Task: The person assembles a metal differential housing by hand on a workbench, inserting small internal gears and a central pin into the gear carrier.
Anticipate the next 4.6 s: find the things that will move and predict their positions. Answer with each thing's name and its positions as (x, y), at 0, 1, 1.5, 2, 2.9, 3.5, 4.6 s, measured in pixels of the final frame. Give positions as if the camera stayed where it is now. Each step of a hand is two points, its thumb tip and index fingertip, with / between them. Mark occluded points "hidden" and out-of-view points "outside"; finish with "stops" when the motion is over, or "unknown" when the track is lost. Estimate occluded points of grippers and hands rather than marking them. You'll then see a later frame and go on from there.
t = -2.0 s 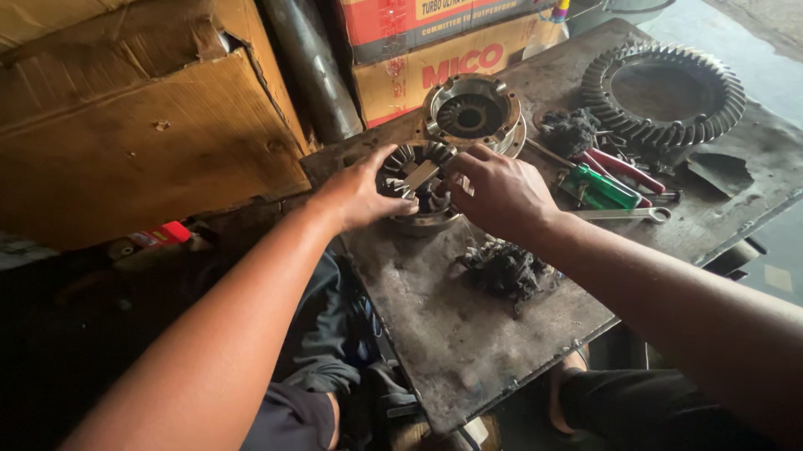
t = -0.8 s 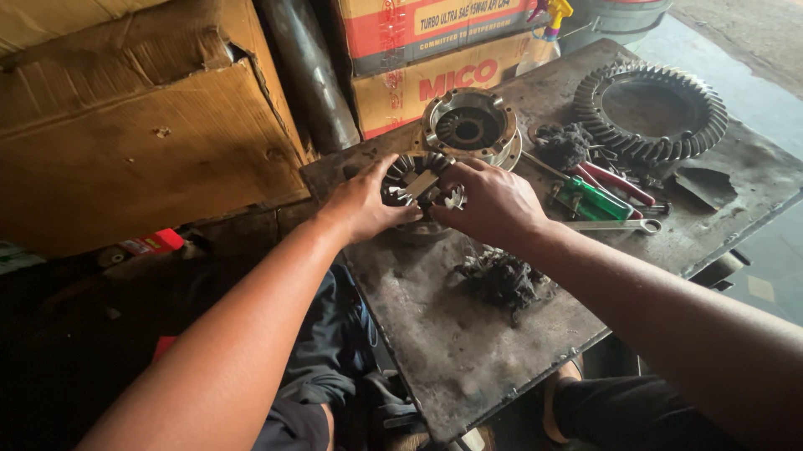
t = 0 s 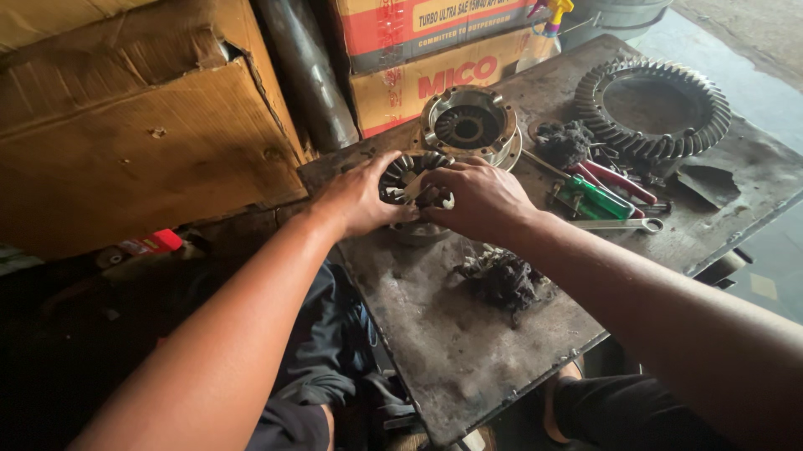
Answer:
left hand: (411, 219)/(391, 150) (414, 214)/(392, 150) (411, 186)/(394, 153) (407, 186)/(393, 154) (402, 180)/(388, 159) (393, 184)/(385, 165) (411, 210)/(377, 166)
right hand: (422, 216)/(423, 189) (424, 216)/(429, 190) (439, 216)/(456, 187) (433, 216)/(448, 187) (429, 189)/(455, 158) (435, 222)/(447, 194) (426, 199)/(457, 179)

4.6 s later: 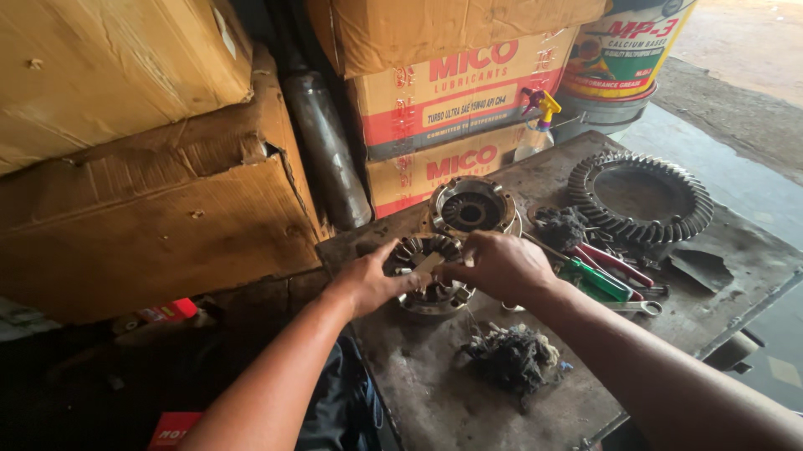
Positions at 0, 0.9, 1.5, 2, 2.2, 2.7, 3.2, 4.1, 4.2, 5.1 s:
left hand: (422, 284)/(390, 240) (417, 260)/(399, 236) (428, 277)/(397, 236) (416, 267)/(395, 240) (423, 286)/(394, 239) (420, 284)/(393, 241) (419, 284)/(391, 240) (410, 257)/(381, 228) (408, 254)/(379, 227) (435, 292)/(416, 240)
right hand: (438, 276)/(465, 256) (454, 270)/(459, 256) (469, 276)/(460, 265) (458, 257)/(461, 252) (437, 294)/(449, 267) (459, 267)/(475, 253) (456, 270)/(469, 264) (445, 263)/(455, 256) (445, 261)/(458, 256) (439, 291)/(452, 267)

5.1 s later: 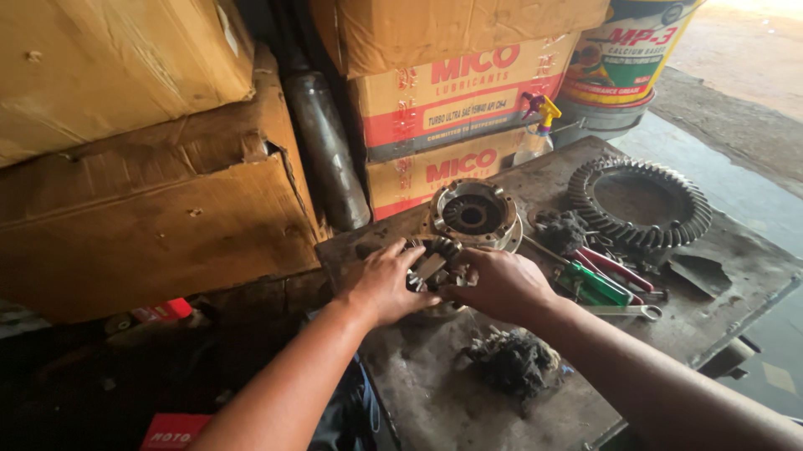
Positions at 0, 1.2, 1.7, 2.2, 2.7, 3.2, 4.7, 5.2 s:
right hand: (444, 294)/(457, 270) (443, 293)/(460, 269) (442, 290)/(462, 269) (470, 260)/(484, 255) (448, 298)/(467, 256) (453, 278)/(463, 269) (462, 274)/(478, 262) (470, 257)/(476, 254)

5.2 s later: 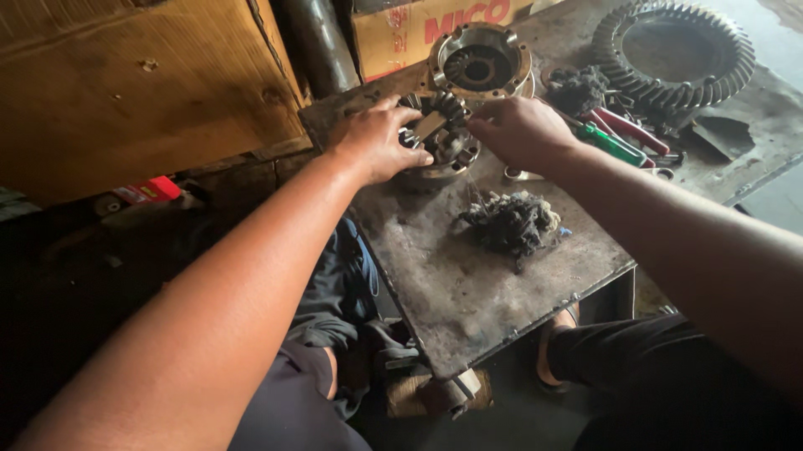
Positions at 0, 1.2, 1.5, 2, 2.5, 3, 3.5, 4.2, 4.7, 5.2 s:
left hand: (429, 164)/(419, 112) (429, 167)/(420, 117) (429, 169)/(419, 117) (429, 169)/(419, 116) (428, 166)/(420, 116) (430, 167)/(420, 116) (412, 122)/(402, 102) (417, 129)/(399, 104) (419, 129)/(405, 96) (418, 131)/(404, 99)
right hand: (464, 123)/(472, 123) (438, 160)/(454, 133) (437, 162)/(448, 131) (433, 152)/(450, 134) (445, 136)/(464, 129) (451, 135)/(467, 136) (453, 142)/(463, 134) (456, 140)/(467, 134) (437, 124)/(436, 95) (433, 121)/(440, 108)

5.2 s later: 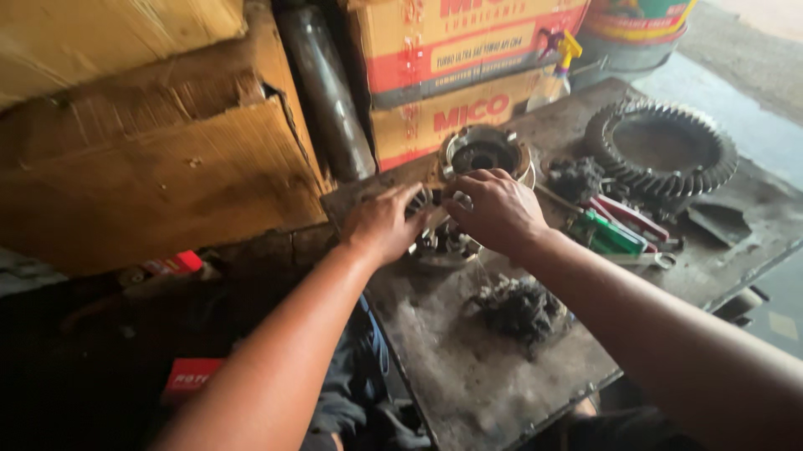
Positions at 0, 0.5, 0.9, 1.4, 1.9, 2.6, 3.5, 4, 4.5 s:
steel cross pin with small bevel gears: (435, 217) (429, 219) (428, 223) (426, 231) (427, 229) (422, 230) (428, 230) (434, 222) (438, 226)
left hand: (430, 211)/(417, 182) (423, 216)/(402, 196) (423, 252)/(403, 186) (426, 265)/(401, 193) (425, 263)/(408, 193) (423, 264)/(411, 195) (420, 260)/(404, 197) (426, 237)/(388, 223) (441, 241)/(421, 239)
right hand: (444, 205)/(450, 192) (436, 231)/(442, 200) (430, 253)/(434, 200) (443, 243)/(432, 203) (443, 240)/(436, 213) (435, 235)/(427, 212) (443, 244)/(431, 214) (463, 214)/(444, 183) (462, 224)/(449, 193)

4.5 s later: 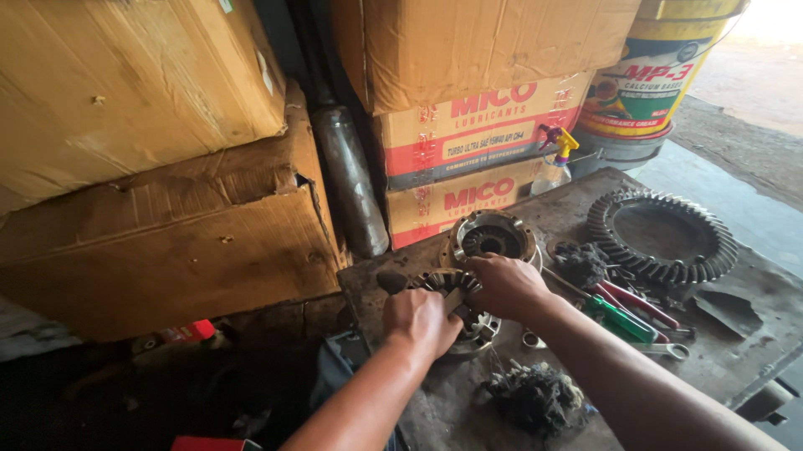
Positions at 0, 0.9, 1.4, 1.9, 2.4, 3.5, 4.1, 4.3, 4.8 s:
left hand: (456, 317)/(436, 313) (453, 312)/(430, 313) (444, 311)/(424, 310) (442, 312)/(421, 311) (440, 307)/(424, 306) (441, 311)/(422, 304) (440, 286)/(423, 289) (403, 271)/(398, 273) (420, 313)/(404, 321)
right hand: (476, 299)/(463, 268) (468, 295)/(460, 261) (459, 261)/(459, 232) (466, 308)/(442, 260) (470, 295)/(448, 260) (464, 289)/(454, 268) (466, 294)/(458, 276) (471, 299)/(457, 278) (455, 319)/(428, 288)

